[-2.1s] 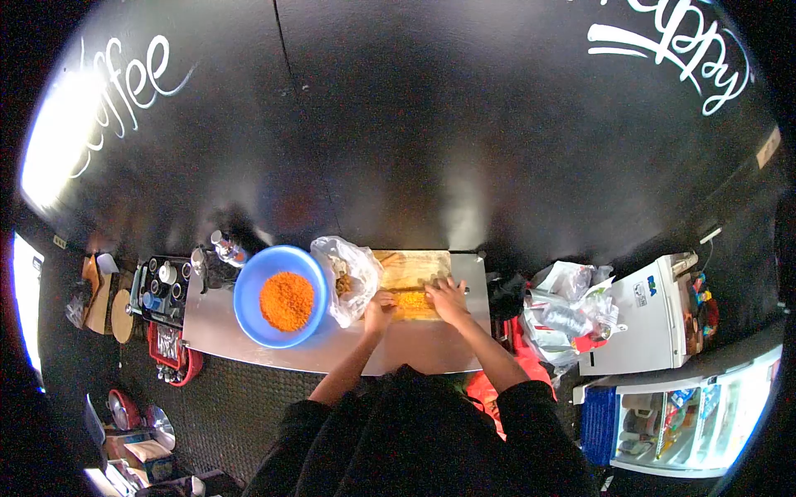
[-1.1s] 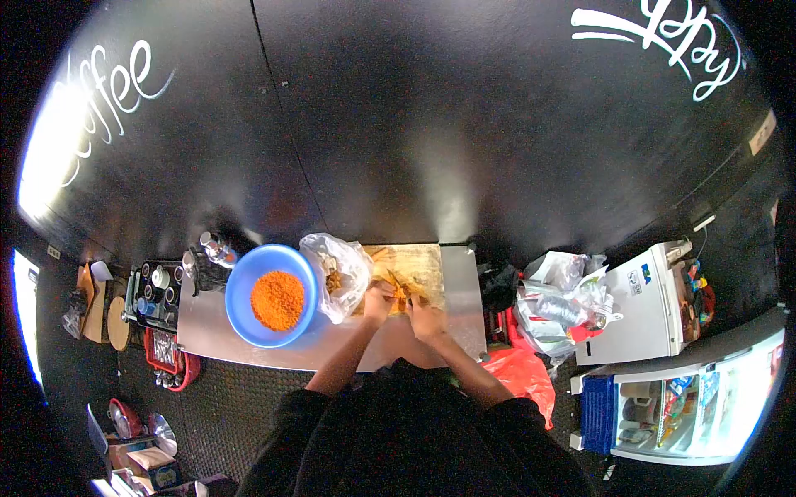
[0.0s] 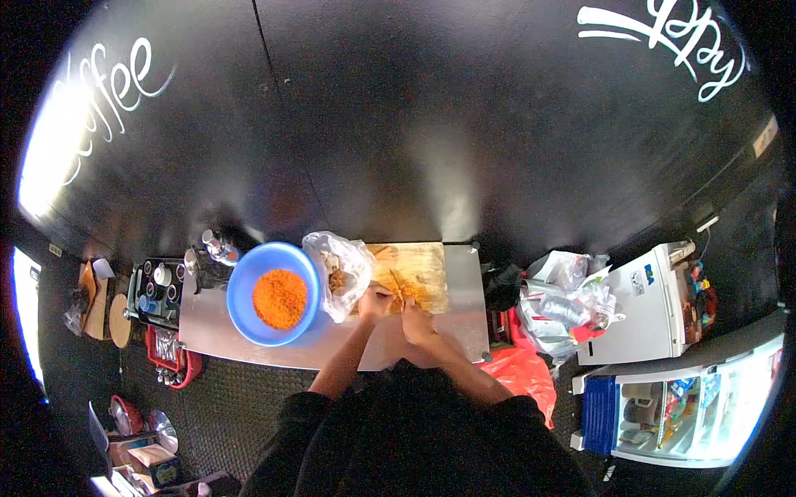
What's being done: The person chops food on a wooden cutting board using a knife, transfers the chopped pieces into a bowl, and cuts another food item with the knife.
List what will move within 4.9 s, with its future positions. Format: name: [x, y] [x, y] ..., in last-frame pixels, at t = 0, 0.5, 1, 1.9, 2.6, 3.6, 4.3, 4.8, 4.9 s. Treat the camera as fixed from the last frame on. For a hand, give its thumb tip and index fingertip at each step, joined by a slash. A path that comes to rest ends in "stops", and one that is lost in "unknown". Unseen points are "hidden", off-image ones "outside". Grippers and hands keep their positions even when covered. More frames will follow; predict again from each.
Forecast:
black-handled kitchen knife: [402, 294] [401, 292] [396, 295] [426, 285] [413, 290] [406, 293] [405, 290] [421, 286] [423, 287]
right hand: [402, 308]/[409, 303] [402, 308]/[410, 303] [398, 310]/[407, 304] [426, 299]/[436, 290] [412, 308]/[420, 304] [405, 308]/[411, 302] [401, 304]/[409, 297] [423, 301]/[432, 291] [424, 303]/[433, 293]

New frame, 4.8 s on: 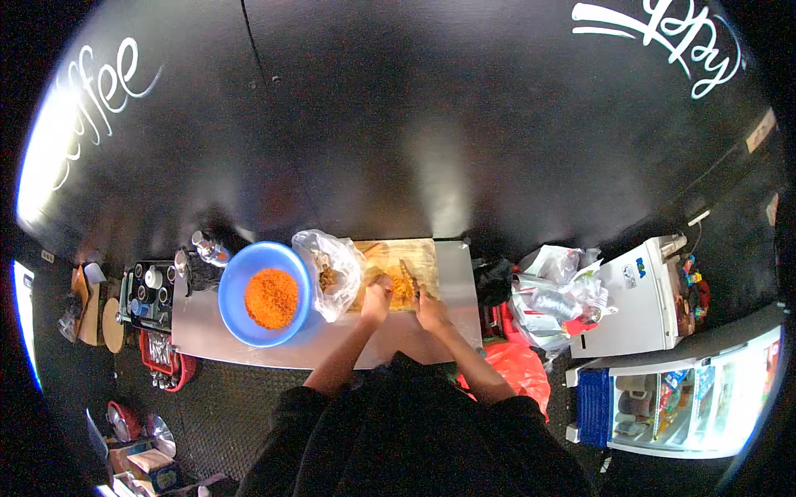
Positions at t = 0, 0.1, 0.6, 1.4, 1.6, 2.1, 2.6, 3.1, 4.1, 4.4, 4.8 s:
black-handled kitchen knife: [413, 283] [414, 283] [412, 283] [409, 289] [409, 282] [403, 288] [400, 281] [395, 286] [417, 298] [421, 307] [425, 310]
left hand: [390, 290]/[388, 285] [392, 289]/[389, 286] [386, 296]/[387, 292] [379, 298]/[381, 293] [380, 299]/[380, 293] [380, 300]/[379, 295] [381, 300]/[378, 294] [381, 301]/[380, 296] [417, 294]/[389, 273] [410, 291]/[384, 273] [403, 280]/[381, 271]
right hand: [415, 298]/[424, 287] [416, 300]/[425, 290] [414, 298]/[420, 291] [408, 307]/[416, 294] [410, 300]/[416, 292] [400, 305]/[407, 298] [398, 298]/[404, 292] [395, 305]/[401, 299] [434, 287]/[415, 304] [438, 293]/[419, 314] [440, 296]/[425, 319]

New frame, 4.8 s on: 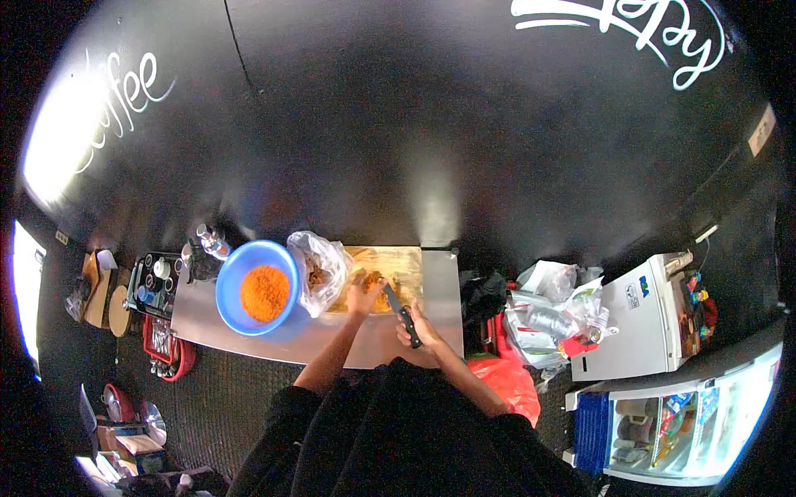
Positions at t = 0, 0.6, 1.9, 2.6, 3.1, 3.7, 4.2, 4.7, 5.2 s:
black-handled kitchen knife: [400, 312] [398, 304] [392, 295] [392, 294] [398, 294] [409, 291] [387, 282] [418, 295] [391, 306]
left hand: [385, 283]/[366, 274] [375, 280]/[373, 283] [376, 281]/[373, 271] [396, 289]/[364, 257] [381, 279]/[374, 270] [365, 289]/[368, 287] [357, 293]/[355, 290] [366, 288]/[365, 281] [381, 299]/[378, 285]
right hand: [416, 299]/[400, 321] [411, 295]/[397, 316] [396, 307]/[406, 302] [402, 312]/[409, 305] [414, 319]/[427, 315] [423, 300]/[428, 296] [405, 288]/[402, 280] [428, 307]/[432, 302] [398, 313]/[402, 309]

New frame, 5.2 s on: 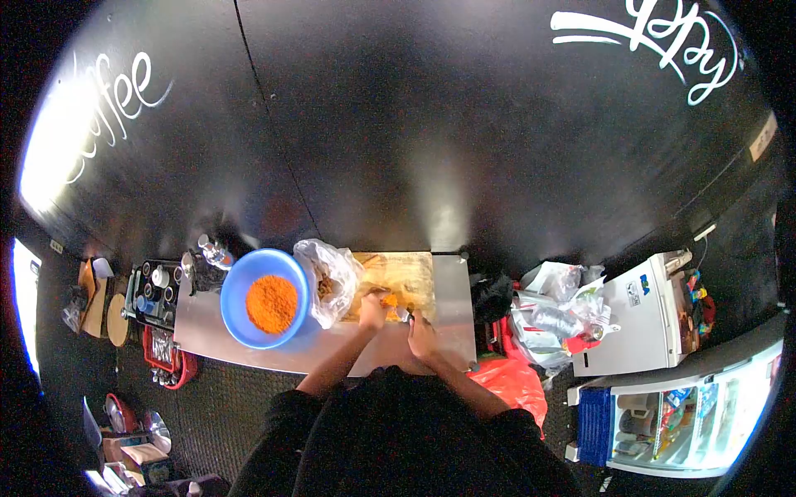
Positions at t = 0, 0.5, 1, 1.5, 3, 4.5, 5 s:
black-handled kitchen knife: [404, 314] [412, 307] [323, 298] [270, 305] [272, 326] [284, 323] [405, 314]
pile of chopped orange food: [392, 301] [396, 294] [308, 284] [262, 298] hidden hidden hidden
left hand: [393, 307]/[389, 292] [394, 298]/[392, 286] [303, 292]/[301, 276] [256, 309]/[253, 303] [257, 305]/[258, 299] [264, 303]/[259, 288] [329, 307]/[333, 304]
right hand: [412, 321]/[415, 316] [423, 313]/[424, 307] [335, 310]/[338, 302] [283, 318]/[284, 308] [283, 340]/[286, 339] [295, 338]/[297, 331] [407, 330]/[412, 326]

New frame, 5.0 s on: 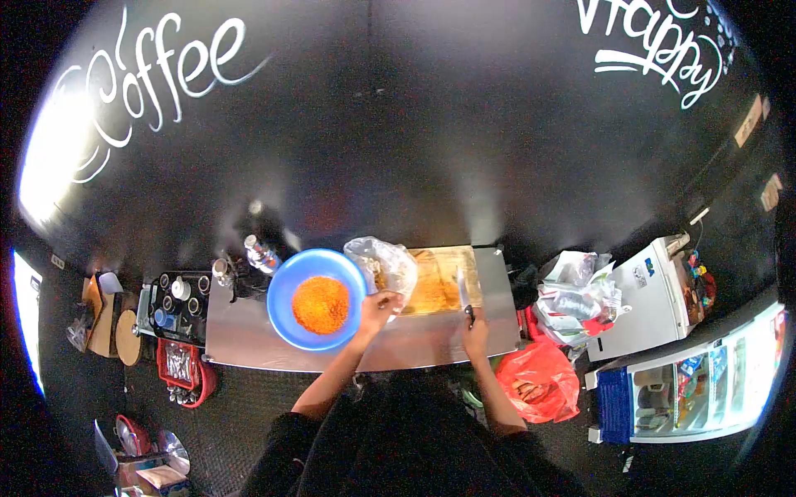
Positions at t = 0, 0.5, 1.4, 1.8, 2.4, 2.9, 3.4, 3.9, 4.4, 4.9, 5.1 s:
black-handled kitchen knife: [465, 299] [464, 296] [470, 299] [451, 308] [447, 302] [398, 288] [338, 305] [336, 310] [336, 320] [350, 314] [349, 318]
small portion of chopped orange food: [432, 296] [432, 296] [442, 296] [436, 302] [438, 294] [383, 273] [321, 304] hidden hidden hidden hidden
left hand: [396, 299]/[399, 295] [413, 306]/[412, 299] [425, 297]/[429, 287] [433, 306]/[434, 295] [438, 299]/[440, 289] [386, 279]/[383, 266] [313, 306]/[314, 296] [314, 291]/[306, 282] [320, 288]/[301, 277] [304, 279]/[315, 284] [297, 278]/[316, 277]
right hand: [469, 313]/[472, 310] [471, 311]/[474, 305] [480, 309]/[481, 304] [456, 322]/[458, 319] [452, 314]/[450, 312] [404, 297]/[403, 296] [346, 317]/[348, 316] [340, 319]/[343, 318] [346, 323]/[342, 325] [360, 322]/[359, 323] [360, 327]/[359, 327]

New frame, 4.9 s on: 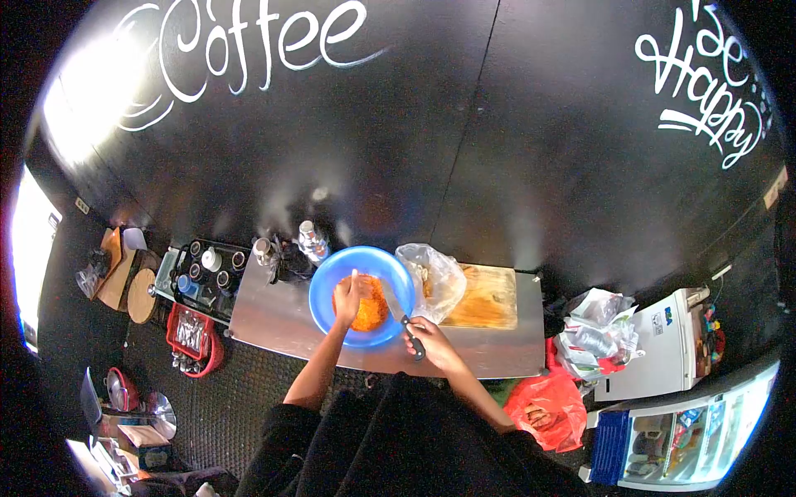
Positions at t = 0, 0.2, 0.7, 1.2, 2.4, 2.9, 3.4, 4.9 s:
black-handled kitchen knife: [400, 316] [398, 319] [393, 319] [407, 314] [481, 326] [482, 329] [483, 310] [380, 330]
left hand: [357, 274]/[366, 281] [353, 272]/[370, 274] [357, 280]/[365, 274] [374, 290]/[375, 286] [465, 309]/[467, 308] [475, 314]/[477, 311] [474, 292]/[475, 287] [367, 295]/[354, 279]
right hand: [409, 325]/[407, 326] [408, 330]/[406, 329] [402, 330]/[403, 330] [413, 329]/[414, 328] [483, 338]/[484, 333] [484, 337]/[484, 333] [484, 322]/[483, 320] [391, 336]/[384, 336]

